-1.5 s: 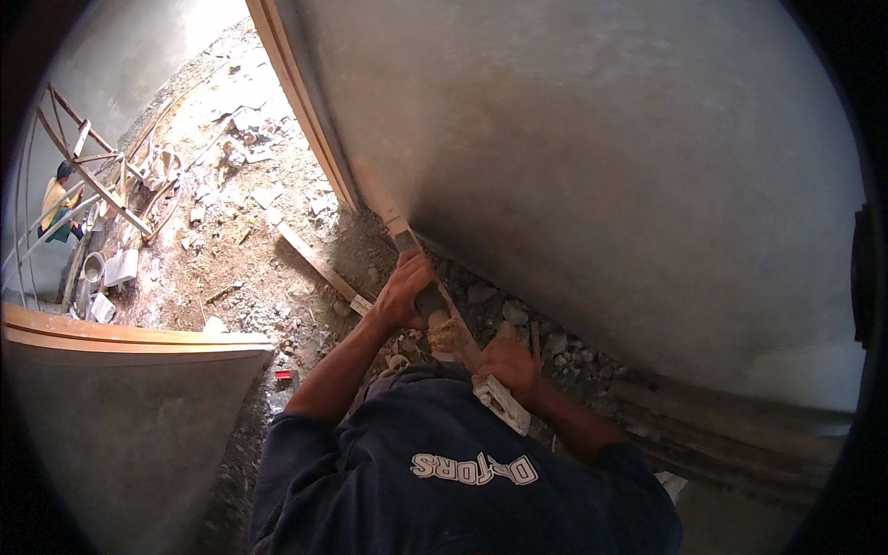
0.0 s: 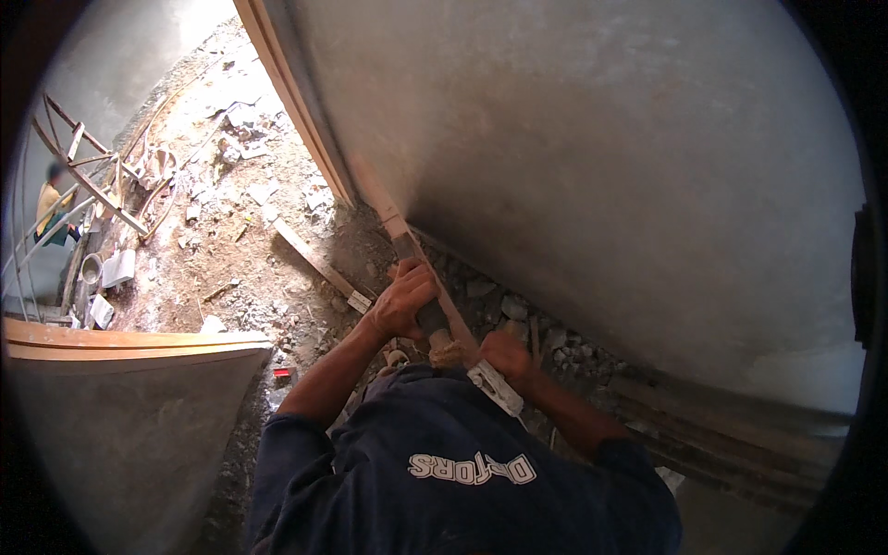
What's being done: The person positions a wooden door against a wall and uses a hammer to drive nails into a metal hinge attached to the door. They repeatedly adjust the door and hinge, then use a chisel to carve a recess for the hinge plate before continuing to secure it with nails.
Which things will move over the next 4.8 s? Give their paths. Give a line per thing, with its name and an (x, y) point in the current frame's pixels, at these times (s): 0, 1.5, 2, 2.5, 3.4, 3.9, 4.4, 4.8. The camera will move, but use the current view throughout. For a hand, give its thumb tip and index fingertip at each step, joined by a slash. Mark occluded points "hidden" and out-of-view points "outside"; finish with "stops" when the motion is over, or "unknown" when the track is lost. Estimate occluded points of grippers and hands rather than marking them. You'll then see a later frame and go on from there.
wooden panel door: (452, 314) (452, 314) (452, 314) (452, 314) (452, 314) (452, 314) (452, 314) (431, 295)
chisel with black-wrapped wooden handle: (422, 291) (420, 282) (416, 276) (421, 284) (420, 284) (346, 192) (302, 189) (341, 180)
hatchet-style hammer with wooden handle: (501, 370) (497, 354) (496, 362) (500, 364) (494, 357) (513, 350) (517, 340) (498, 329)
left hand: (432, 322)/(434, 297) (434, 305)/(431, 281) (432, 306)/(426, 274) (431, 311)/(431, 280) (432, 302)/(430, 275) (363, 173)/(355, 176) (270, 169)/(297, 169) (343, 146)/(316, 158)
right hand: (480, 371)/(479, 360) (476, 358)/(475, 344) (473, 360)/(468, 344) (473, 363)/(479, 354) (477, 355)/(471, 343) (483, 344)/(491, 342) (489, 329)/(490, 321) (466, 337)/(480, 319)

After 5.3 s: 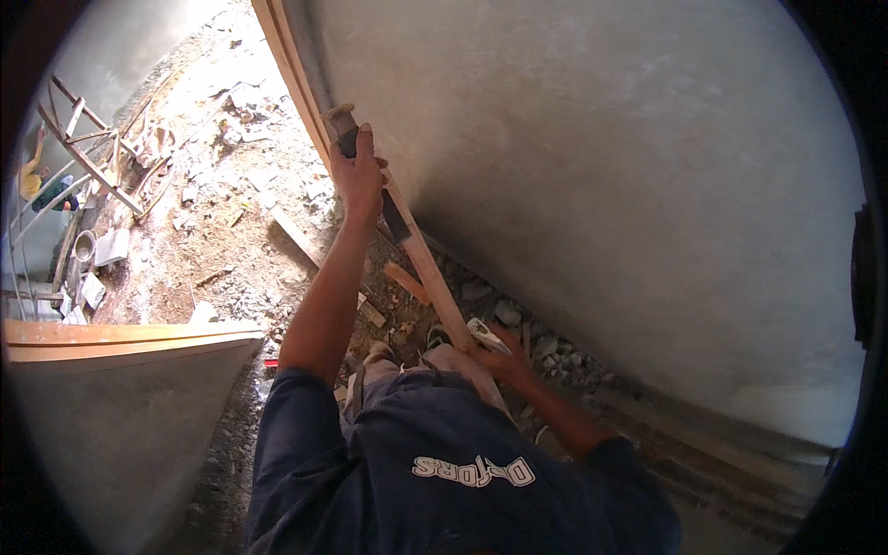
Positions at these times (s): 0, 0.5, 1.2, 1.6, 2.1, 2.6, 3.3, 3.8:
wooden panel door: (441, 298) (424, 294) stops
chisel with black-wrapped wooden handle: (368, 172) (357, 171) (369, 168) (368, 170) (364, 172) (365, 174) (362, 180) (339, 199)
hatchet-style hammer with wooden handle: (497, 343) (511, 298) (389, 85) (394, 71) (385, 93) (391, 95) (396, 86) (430, 108)
left hand: (366, 128)/(361, 141) (360, 131)/(354, 146) (375, 135)/(370, 150) (374, 137)/(366, 152) (371, 139)/(366, 155) (370, 142)/(367, 158) (367, 143)/(362, 159) (335, 165)/(331, 178)
right hand: (463, 346)/(468, 330) (480, 301)/(494, 287) (347, 99)/(372, 90) (342, 83)/(361, 75) (341, 110)/(361, 101) (331, 99)/(355, 97) (333, 88)/(356, 86) (372, 98)/(395, 99)

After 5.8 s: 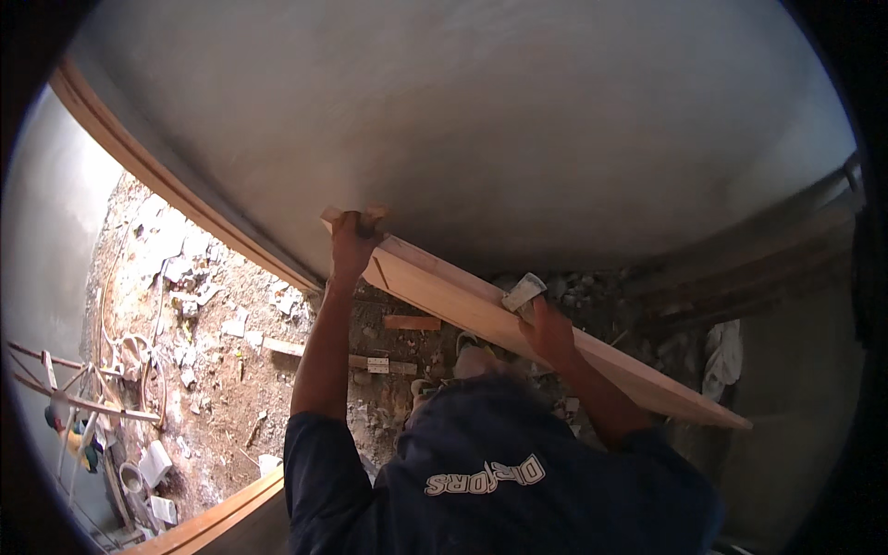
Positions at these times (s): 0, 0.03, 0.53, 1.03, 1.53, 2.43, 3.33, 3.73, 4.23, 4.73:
wooden panel door: (497, 322) (499, 320) (509, 303) (507, 294) stops
chisel with black-wrapped wooden handle: (364, 223) (366, 219) (378, 197) (375, 196) (321, 328) (388, 409) (433, 282) (424, 279) (422, 276) (418, 274)
hatchet-style hammer with wooden handle: (534, 308) (536, 305) (537, 285) (535, 279) (505, 336) (389, 332) hidden hidden hidden hidden
left hand: (383, 236)/(365, 218) (384, 232)/(366, 214) (395, 210)/(378, 193) (390, 209)/(369, 186) (362, 318)/(346, 312) (400, 405)/(387, 405) (409, 253)/(405, 251) (417, 239)/(389, 194) stops
right hand: (519, 325)/(534, 299) (520, 321)/(535, 295) (526, 296)/(540, 276) (524, 295)/(537, 276) (493, 351)/(490, 325) (397, 342)/(400, 334) (430, 275)/(426, 282) (428, 260)/(419, 267) (421, 256)/(411, 271) (417, 252)/(407, 271)

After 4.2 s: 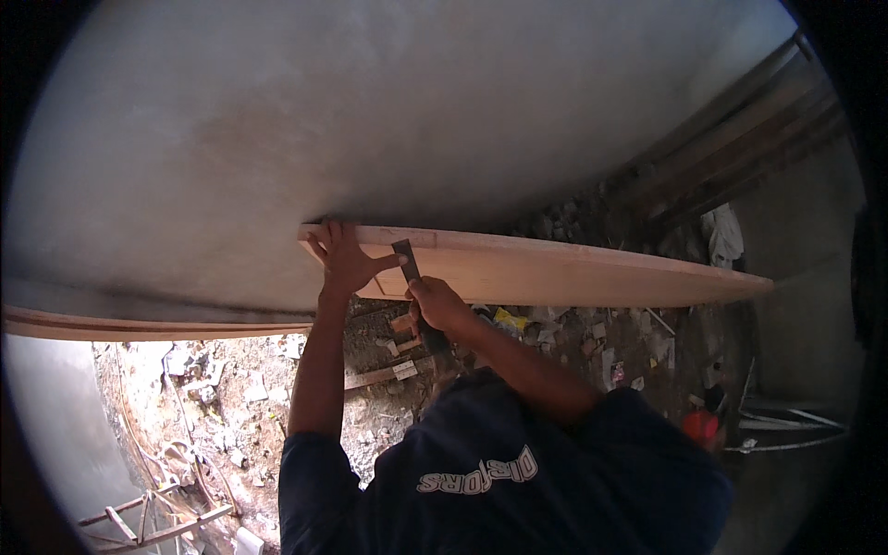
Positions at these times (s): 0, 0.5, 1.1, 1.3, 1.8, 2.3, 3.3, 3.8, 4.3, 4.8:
chisel with black-wrapped wooden handle: (420, 298) (416, 299) (407, 299) (409, 299) (398, 297) (399, 301) (395, 296) (409, 305) stops
right hand: (410, 279)/(407, 297) (405, 276)/(404, 300) (397, 273)/(394, 293) (399, 272)/(395, 295) (395, 271)/(392, 293) (395, 279)/(388, 296) (390, 270)/(383, 290) (404, 276)/(397, 298) (400, 271)/(392, 293) (398, 268)/(394, 292)

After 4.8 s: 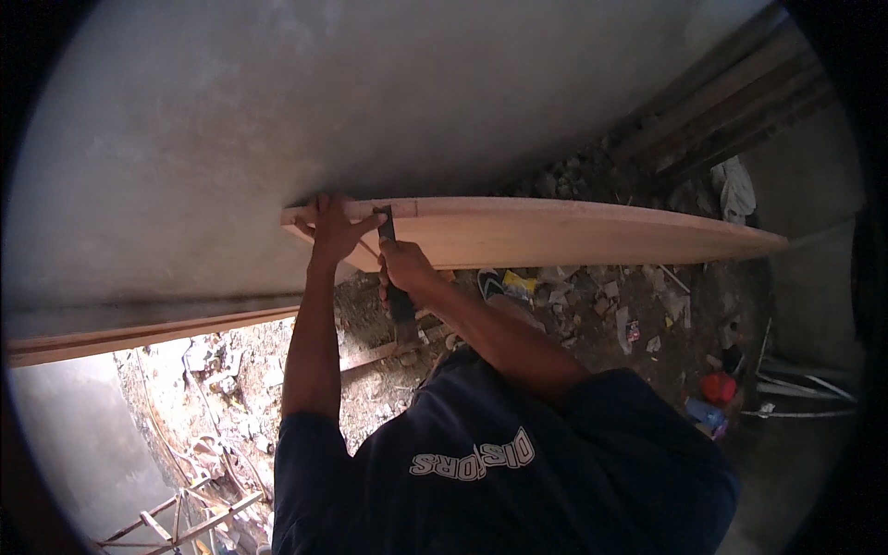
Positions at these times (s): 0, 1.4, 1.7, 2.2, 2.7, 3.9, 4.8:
chisel with black-wrapped wooden handle: (393, 269) (378, 266) (401, 266) (394, 268) (390, 267) (432, 260) (408, 269)
left hand: (382, 221)/(343, 200) (388, 213)/(350, 197) (388, 211)/(347, 194) (381, 235)/(338, 196) (381, 228)/(340, 197) (347, 220)/(326, 198) (346, 219)/(324, 197)
right hand: (381, 237)/(379, 261) (378, 233)/(372, 254) (388, 234)/(386, 257) (382, 238)/(382, 265) (377, 235)/(376, 262) (414, 249)/(417, 209) (406, 240)/(398, 252)

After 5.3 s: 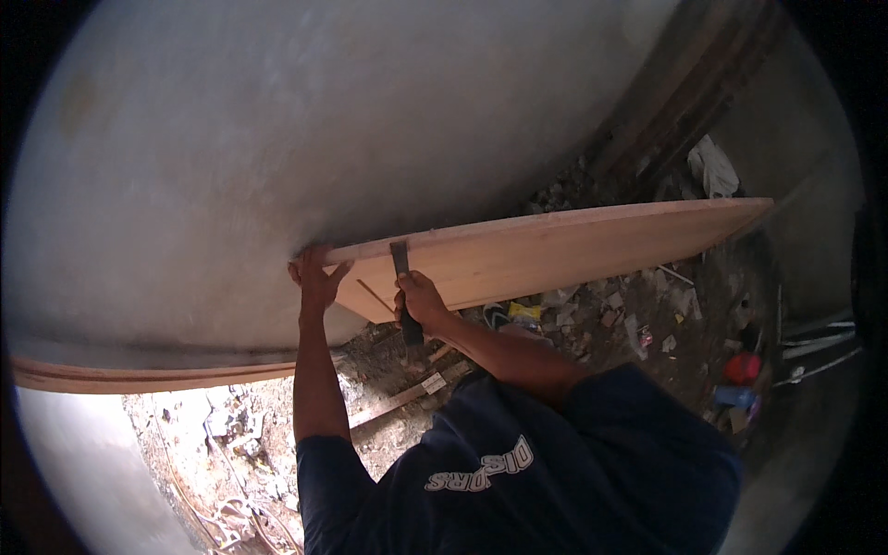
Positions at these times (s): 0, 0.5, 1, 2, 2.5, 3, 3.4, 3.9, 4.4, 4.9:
chisel with black-wrapped wooden handle: (407, 300) (408, 299) (457, 282) (396, 286) (428, 288) (439, 291) (483, 332) (521, 324) (526, 327) (486, 324)
metal hinge: (433, 383) (433, 383) (433, 383) (433, 383) (433, 383) (433, 383) (433, 383) (433, 383) (429, 390) (396, 373)
left hand: (349, 265)/(325, 249) (345, 267)/(323, 251) (406, 260)/(383, 237) (350, 273)/(326, 253) (346, 272)/(325, 254) (342, 273)/(322, 256) (409, 389)/(417, 392) (445, 384)/(452, 396) (438, 385)/(437, 395) (403, 371)/(398, 373)
right hand: (399, 274)/(396, 287) (392, 277)/(394, 285) (448, 265)/(443, 257) (381, 280)/(376, 256) (412, 277)/(408, 250) (428, 289)/(426, 268) (477, 339)/(477, 328) (515, 333)/(519, 327) (516, 336)/(525, 329) (474, 338)/(480, 328)

